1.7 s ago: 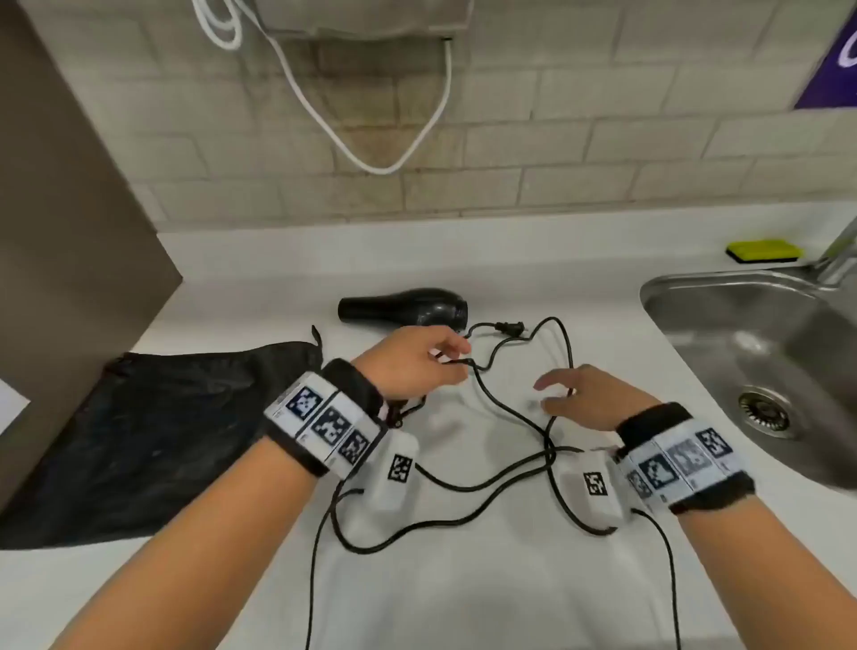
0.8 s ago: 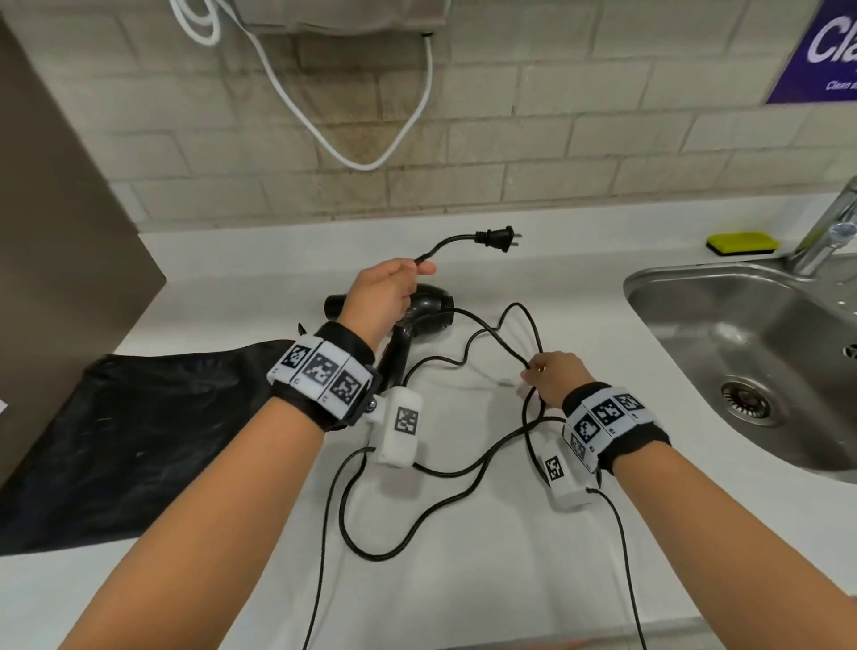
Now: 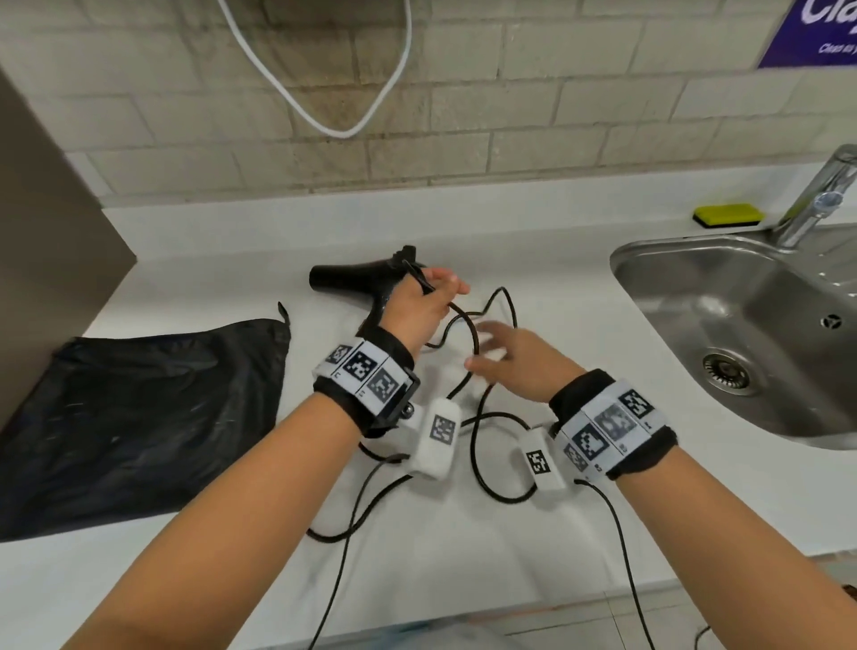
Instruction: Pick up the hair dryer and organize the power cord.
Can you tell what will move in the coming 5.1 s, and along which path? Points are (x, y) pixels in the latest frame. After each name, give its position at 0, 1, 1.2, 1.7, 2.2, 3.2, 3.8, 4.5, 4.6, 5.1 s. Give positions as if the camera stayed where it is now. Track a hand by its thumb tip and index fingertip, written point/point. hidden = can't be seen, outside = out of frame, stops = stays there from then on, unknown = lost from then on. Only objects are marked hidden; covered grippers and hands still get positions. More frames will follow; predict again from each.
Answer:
black power cord: (475, 369) (448, 352) (439, 355) (469, 361) (544, 416) (424, 383) (450, 380) (458, 365) (462, 361) (438, 368)
left hand: (450, 279)/(455, 280) (463, 339)/(465, 378) (440, 314)/(448, 388) (413, 300)/(439, 343) (361, 298)/(375, 342) (367, 298)/(367, 300) (397, 332)/(391, 339) (405, 354)/(380, 302) (406, 356)/(374, 292) (399, 337)/(396, 291)
right hand: (462, 360)/(466, 336) (460, 307)/(453, 291) (440, 347)/(435, 328) (466, 336)/(460, 335) (646, 237)/(667, 241) (442, 495)/(429, 480) (518, 359)/(511, 348) (512, 320)/(496, 318) (512, 326)/(503, 314) (458, 318)/(453, 302)

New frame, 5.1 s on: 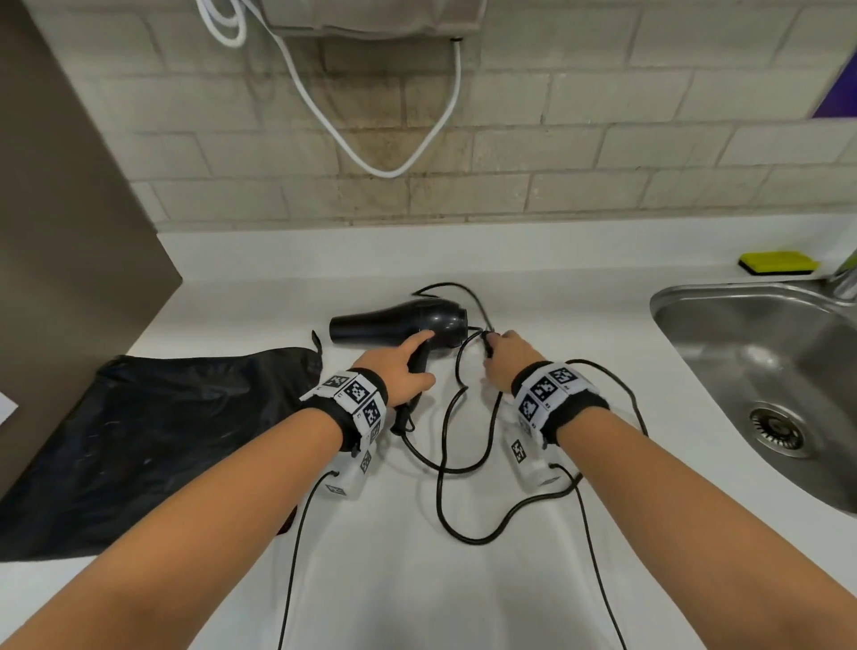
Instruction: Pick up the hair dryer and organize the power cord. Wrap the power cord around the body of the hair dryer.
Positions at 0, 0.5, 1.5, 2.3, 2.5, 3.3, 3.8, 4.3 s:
black hair dryer: (411, 324) (427, 329) (425, 370) (394, 420) (398, 421) (392, 413) stops
black power cord: (469, 409) (469, 441) (483, 356) (480, 340) (476, 329) (456, 294) (441, 317) (414, 305)
left hand: (431, 375)/(430, 328) (426, 342)/(429, 333) (432, 293)/(435, 285) (438, 267)/(437, 273) (470, 260)/(443, 292) (383, 186)/(410, 216) (361, 197)/(398, 200) (388, 195)/(413, 173)
right hand: (492, 359)/(486, 341) (412, 397)/(418, 402) (473, 360)/(471, 372) (479, 305)/(473, 317) (474, 290)/(465, 301) (462, 328)/(474, 284) (450, 338)/(449, 352) (423, 326)/(420, 332)

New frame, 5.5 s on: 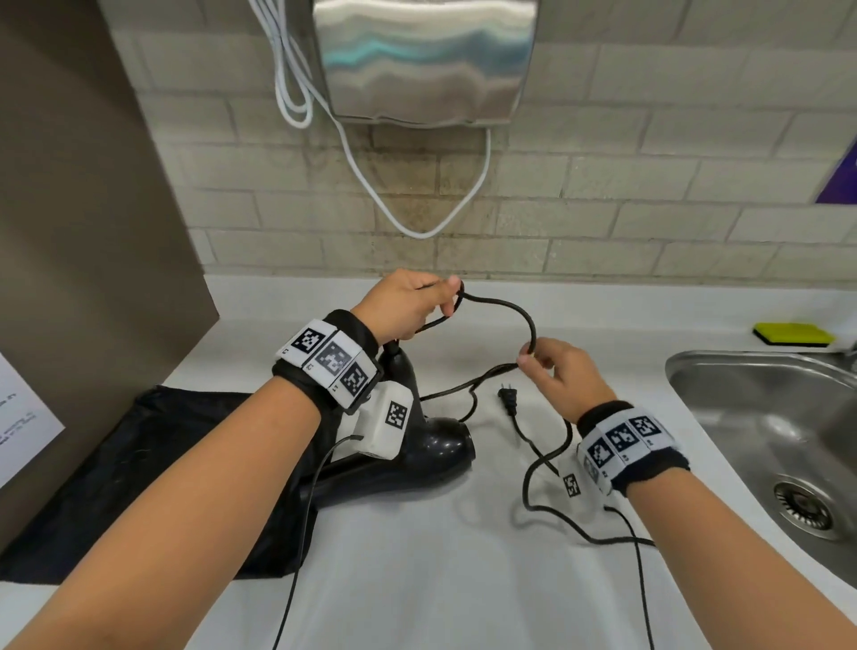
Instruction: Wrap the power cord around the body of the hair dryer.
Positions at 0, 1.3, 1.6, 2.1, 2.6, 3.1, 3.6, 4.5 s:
black power cord: (516, 365) (503, 396) (456, 323) (453, 332) (448, 331) (452, 350) (464, 307) (433, 323)
left hand: (456, 277)/(447, 311) (426, 250)/(418, 300) (433, 254)/(436, 314) (436, 255)/(452, 302) (431, 250)/(450, 307) (452, 263)/(431, 317) (404, 251)/(447, 267) (452, 270)/(455, 301)
right hand: (515, 354)/(521, 363) (496, 301)/(485, 287) (447, 311)/(441, 294) (462, 294)/(464, 312) (452, 288)/(427, 267) (460, 272)/(475, 314) (480, 325)/(469, 334) (437, 326)/(424, 319)

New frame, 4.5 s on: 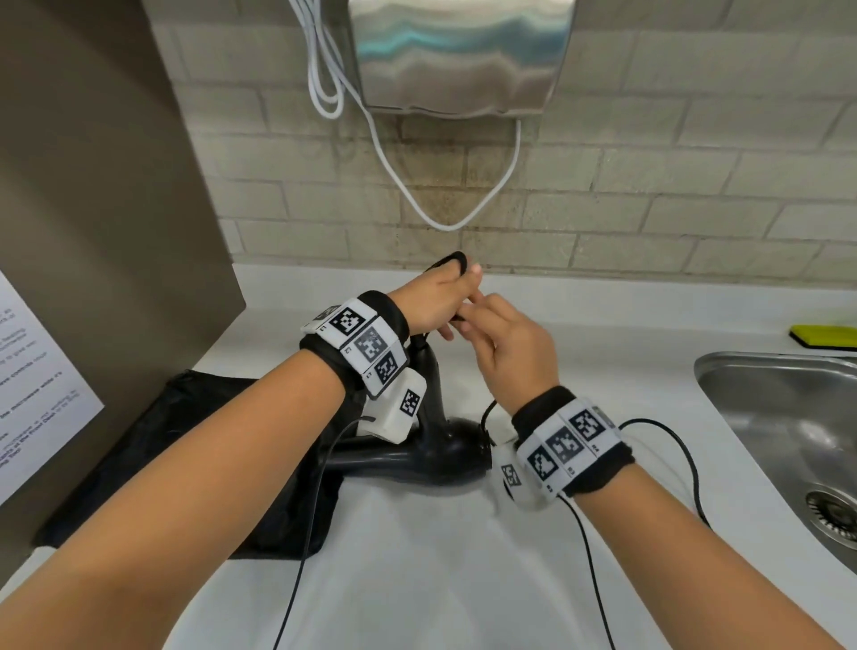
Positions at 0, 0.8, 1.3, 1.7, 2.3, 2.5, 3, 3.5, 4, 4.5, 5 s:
black power cord: (461, 315) (485, 346) (482, 359) (495, 351) (493, 350) (497, 346) (502, 337) (459, 321) (457, 320) (439, 307) (445, 289)
left hand: (482, 262)/(483, 293) (464, 272)/(484, 308) (479, 258)/(473, 310) (453, 244)/(459, 287) (433, 242)/(448, 279) (438, 241)/(452, 280) (468, 262)/(474, 283) (493, 305)/(471, 312) (432, 260)/(436, 279) (442, 256)/(449, 272) (431, 259)/(440, 275)
right hand: (466, 318)/(452, 311) (493, 282)/(483, 308) (483, 260)/(478, 305) (516, 335)/(500, 355) (554, 354)/(535, 349) (507, 313)/(483, 314) (513, 333)/(498, 340) (474, 306)/(460, 311) (576, 366)/(563, 376) (451, 338)/(431, 309) (530, 330)/(509, 330)

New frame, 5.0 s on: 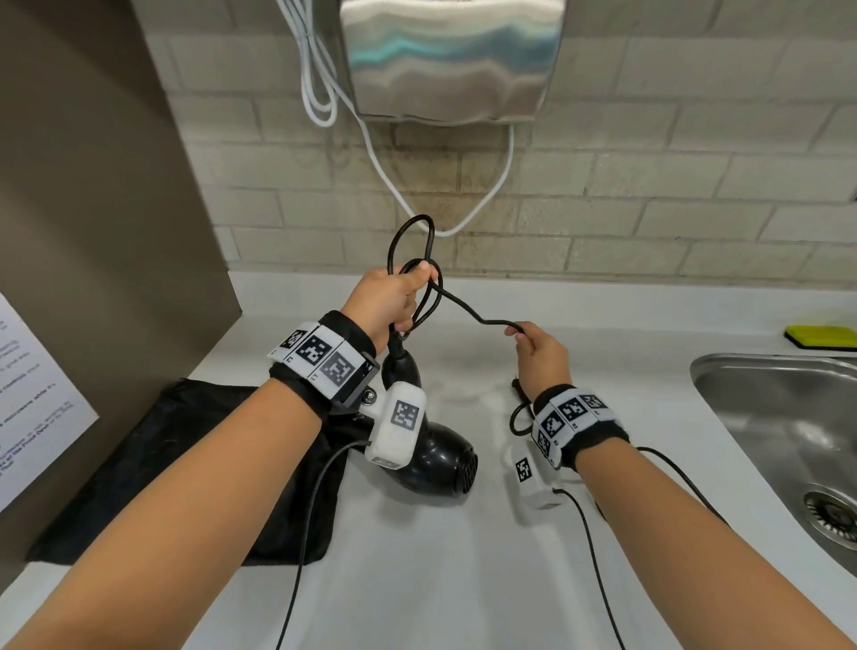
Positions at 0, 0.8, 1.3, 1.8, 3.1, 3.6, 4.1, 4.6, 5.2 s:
black power cord: (439, 295) (478, 315) (452, 317) (454, 325) (460, 341) (448, 317) (444, 311) (471, 337) (468, 326)
left hand: (425, 266)/(434, 282) (419, 246)/(442, 281) (426, 268)/(444, 294) (443, 270)/(452, 298) (445, 255)/(478, 292) (420, 250)/(458, 262) (461, 262)/(476, 262) (475, 299)/(464, 323) (476, 311)/(428, 329)
right hand: (525, 335)/(505, 335) (517, 326)/(504, 334) (469, 283)/(456, 274) (480, 266)/(460, 270) (486, 267)/(472, 293) (453, 367)/(450, 370) (447, 364)/(440, 349) (454, 326)/(468, 299) (511, 346)/(466, 300)

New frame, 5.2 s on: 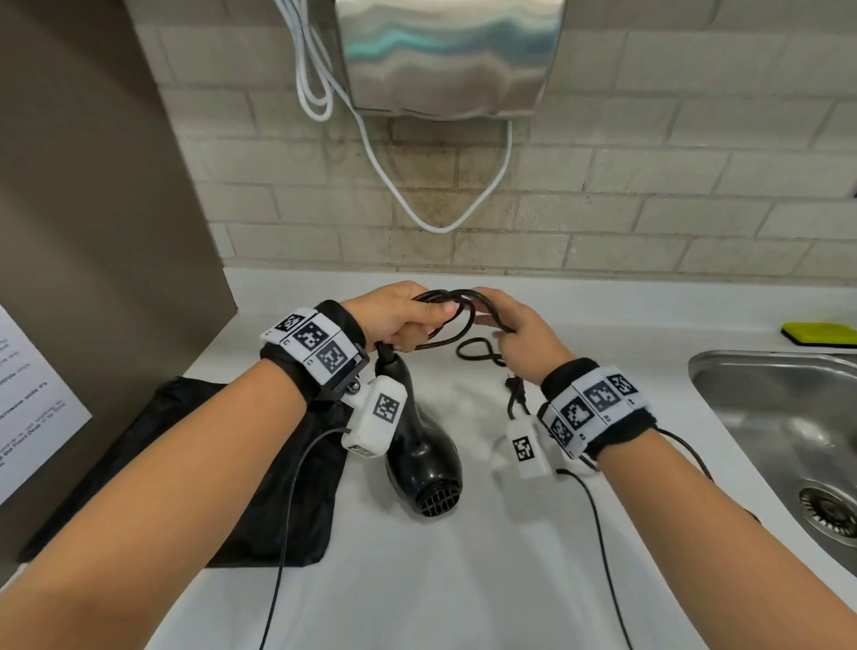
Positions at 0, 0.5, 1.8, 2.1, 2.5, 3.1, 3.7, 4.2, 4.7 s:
black hair dryer: (420, 452) (421, 449) (424, 451) (426, 452) (425, 451) (428, 451) (431, 453) (435, 466) (428, 457)
black power cord: (466, 324) (452, 329) (470, 354) (476, 357) (476, 354) (474, 348) (482, 352) (486, 369) (469, 360)
left hand: (474, 309)/(425, 328) (436, 287)/(449, 303) (441, 274)/(451, 313) (447, 276)/(454, 314) (449, 276)/(454, 317) (448, 272)/(457, 310) (450, 272)/(461, 308) (483, 281)/(492, 322) (449, 274)/(464, 313)
right hand: (509, 345)/(464, 297) (465, 312)/(462, 314) (514, 292)/(484, 303) (531, 436)/(541, 435) (525, 367)/(517, 384) (527, 338)/(504, 344) (526, 322)/(537, 354) (486, 319)/(490, 300) (517, 313)/(513, 292)

